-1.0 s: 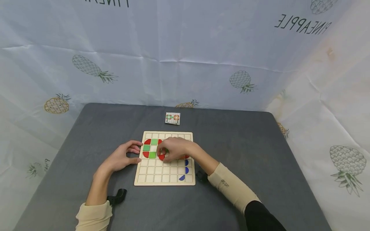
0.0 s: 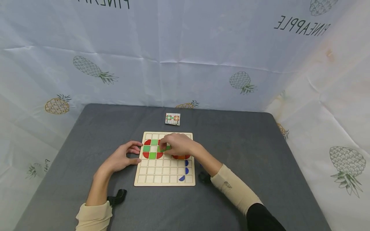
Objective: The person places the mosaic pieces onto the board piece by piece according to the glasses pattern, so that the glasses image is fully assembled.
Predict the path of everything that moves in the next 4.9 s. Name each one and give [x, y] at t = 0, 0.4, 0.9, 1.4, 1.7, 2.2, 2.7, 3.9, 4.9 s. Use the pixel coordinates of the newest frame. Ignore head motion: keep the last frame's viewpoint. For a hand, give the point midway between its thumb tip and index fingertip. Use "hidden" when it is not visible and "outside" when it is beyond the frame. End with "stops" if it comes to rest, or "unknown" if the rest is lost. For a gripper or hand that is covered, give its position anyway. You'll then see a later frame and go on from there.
blue semicircle mosaic piece: [202, 164] [202, 164] [202, 164] [201, 162] [201, 163] [201, 162] [190, 158] [146, 162] [146, 163]
right hand: [161, 154] [179, 154] [199, 165] [201, 166] [202, 166] [202, 166] [191, 161] [144, 167] [156, 164]

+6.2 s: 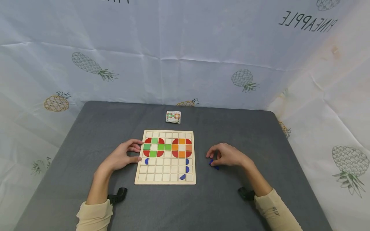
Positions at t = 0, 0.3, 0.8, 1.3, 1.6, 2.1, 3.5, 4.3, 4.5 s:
blue semicircle mosaic piece: [211, 162] [211, 161] [210, 159] [210, 159] [205, 157] [180, 157] [145, 169] stops
right hand: [209, 163] [211, 163] [210, 162] [210, 162] [204, 160] [179, 161] [143, 175] [171, 171] [186, 169]

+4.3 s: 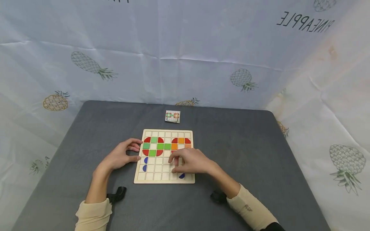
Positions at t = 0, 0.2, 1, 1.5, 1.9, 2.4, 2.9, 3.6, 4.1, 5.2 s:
blue semicircle mosaic piece: hidden hidden [215, 166] [215, 167] [214, 165] [201, 163] [177, 164] [151, 177] [149, 176] [149, 176]
right hand: [170, 170] [185, 168] [216, 171] [216, 171] [214, 168] [201, 165] [178, 167] [149, 181] [147, 178] unknown

